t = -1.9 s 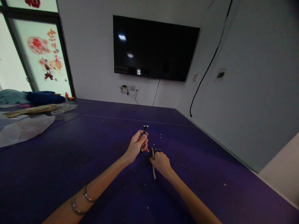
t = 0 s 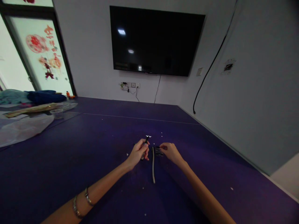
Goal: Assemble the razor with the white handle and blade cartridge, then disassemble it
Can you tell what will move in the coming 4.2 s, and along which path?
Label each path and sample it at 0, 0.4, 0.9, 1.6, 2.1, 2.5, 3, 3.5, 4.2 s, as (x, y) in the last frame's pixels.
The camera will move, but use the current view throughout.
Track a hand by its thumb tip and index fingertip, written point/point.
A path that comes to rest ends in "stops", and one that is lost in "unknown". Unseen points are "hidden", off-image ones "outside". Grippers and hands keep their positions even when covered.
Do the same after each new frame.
razor with grey and black handle: (145, 147) (146, 148) (146, 149) (152, 152) (152, 152) (152, 153) (152, 153) (152, 154) (148, 145)
dark blade cartridge: (157, 149) (158, 148) (156, 145) (154, 140) (153, 141) (153, 142) (153, 141) (153, 142) (150, 133)
left hand: (150, 145)/(149, 145) (150, 146)/(150, 146) (148, 145)/(150, 145) (155, 154)/(154, 153) (156, 154)/(154, 153) (155, 153)/(154, 153) (156, 154)/(154, 153) (156, 155)/(154, 153) (150, 143)/(151, 141)
right hand: (161, 149)/(158, 149) (162, 150)/(158, 148) (160, 145)/(156, 142) (161, 141)/(154, 136) (160, 142)/(154, 136) (159, 142)/(153, 136) (160, 142)/(154, 136) (161, 143)/(156, 140) (161, 139)/(159, 136)

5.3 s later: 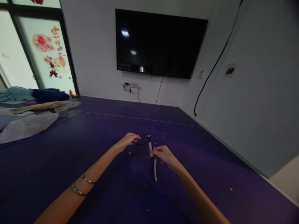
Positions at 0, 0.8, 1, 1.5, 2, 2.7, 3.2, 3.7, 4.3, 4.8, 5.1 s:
razor with grey and black handle: (150, 147) (147, 159) stops
dark blade cartridge: (149, 136) (148, 148) (148, 148) (147, 148) (147, 148) (147, 148) hidden hidden hidden hidden hidden
dark blade cartridge: (139, 144) (139, 144) (139, 144) (138, 144) (140, 144) (141, 141) (154, 148) (156, 148) (161, 148) stops
left hand: (140, 135)/(142, 138) (131, 132)/(133, 134) (131, 133)/(133, 135) (134, 143)/(135, 142) (137, 143)/(138, 145) (140, 141)/(140, 143) (152, 149)/(152, 152) (154, 148)/(154, 152) (158, 155)/(161, 145) (160, 156)/(161, 149) (161, 156)/(161, 151)
right hand: (151, 151)/(152, 158) (149, 162)/(152, 165) (149, 161)/(151, 164) (166, 149)/(167, 154) (169, 147)/(170, 151) (166, 146)/(165, 148) (160, 148)/(156, 145) (160, 149)/(157, 148) (166, 149)/(163, 149) stops

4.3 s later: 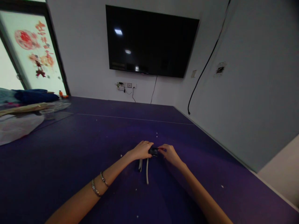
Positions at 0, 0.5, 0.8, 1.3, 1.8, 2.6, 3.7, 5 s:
razor with grey and black handle: (141, 162) (141, 162) (141, 162) (141, 162) (141, 162) (141, 162) (141, 162) (146, 147)
left hand: (151, 156)/(154, 145) (153, 157)/(155, 150) (154, 157)/(155, 151) (154, 157)/(155, 153) (154, 157)/(155, 154) (154, 157)/(155, 154) (145, 153)/(143, 152) (146, 153)/(142, 155)
right hand: (159, 149)/(157, 149) (158, 151)/(155, 150) (158, 151)/(155, 151) (158, 152)/(155, 152) (159, 151)/(155, 152) (159, 150)/(157, 151) (160, 149)/(158, 149) (153, 146)/(153, 144)

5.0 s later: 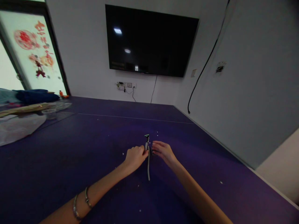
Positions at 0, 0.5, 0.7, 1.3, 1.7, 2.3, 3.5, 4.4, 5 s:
razor with grey and black handle: (147, 146) (153, 146) (165, 148) (195, 160) stops
long white handle: (149, 164) (149, 164) (149, 164) (149, 162) (149, 162) (162, 160) (203, 164) (207, 168) (207, 168)
clear cartridge tray: (156, 151) (156, 151) (156, 151) (156, 151) (156, 151) (156, 151) (155, 151) (169, 157) (177, 161)
dark blade cartridge: (147, 136) (153, 135) (165, 135) (187, 150) stops
left hand: (147, 151)/(143, 153) (152, 152)/(147, 153) (151, 157)/(147, 159) (150, 163)/(146, 165) (149, 163)/(147, 165) (161, 163)/(157, 164) (154, 154)/(154, 145) (167, 161)/(168, 149) (172, 165)/(171, 150)
right hand: (154, 144)/(154, 143) (152, 145)/(153, 145) (165, 146)/(165, 145) (194, 158)/(194, 160) (194, 159)/(194, 161) (163, 152)/(163, 149) (199, 157)/(197, 158) (185, 162)/(181, 143) (180, 169)/(173, 151)

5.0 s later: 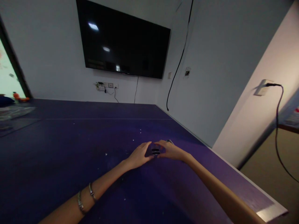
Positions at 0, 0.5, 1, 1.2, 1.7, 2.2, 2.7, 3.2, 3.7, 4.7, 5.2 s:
clear cartridge tray: (156, 151) (181, 146) stops
left hand: (153, 156)/(152, 143) (137, 153)/(135, 147) (137, 153)/(136, 148) (137, 153)/(136, 148) (137, 153)/(136, 148) (124, 149)/(124, 145) (104, 151)/(103, 147) stops
right hand: (159, 157)/(154, 144) (184, 149)/(178, 139) (185, 150)/(178, 141) (185, 150)/(178, 141) (181, 146)/(178, 138) (155, 147)/(153, 142) (149, 156)/(149, 149) (150, 155)/(149, 149) (150, 155)/(149, 149) (173, 149)/(173, 151) (174, 152)/(173, 153)

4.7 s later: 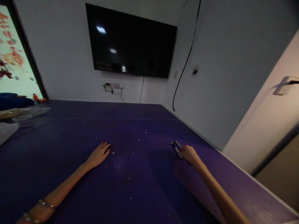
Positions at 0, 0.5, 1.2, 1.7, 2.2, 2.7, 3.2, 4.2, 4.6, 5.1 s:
razor with grey and black handle: (178, 151) (177, 150) (164, 144) (145, 145) (137, 152) (130, 153) stops
long white handle: (179, 146) (179, 146) (179, 146) (179, 146) (179, 146) (182, 151) (184, 153) (140, 151) (138, 150) (137, 150)
dark blade cartridge: (172, 143) (172, 143) (159, 137) (143, 138) (135, 141) (131, 144) stops
left hand: (110, 150)/(110, 145) (110, 150)/(111, 145) (133, 151)/(134, 152) (149, 142)/(147, 151) (139, 147)/(137, 153) (133, 149)/(130, 151) stops
right hand: (180, 151)/(180, 152) (180, 154)/(179, 155) (167, 148)/(167, 151) (150, 150)/(149, 151) (152, 151)/(153, 153) (185, 153)/(184, 155) (184, 152)/(188, 156) (142, 152)/(145, 154) (140, 151)/(143, 152) (140, 151)/(142, 153)

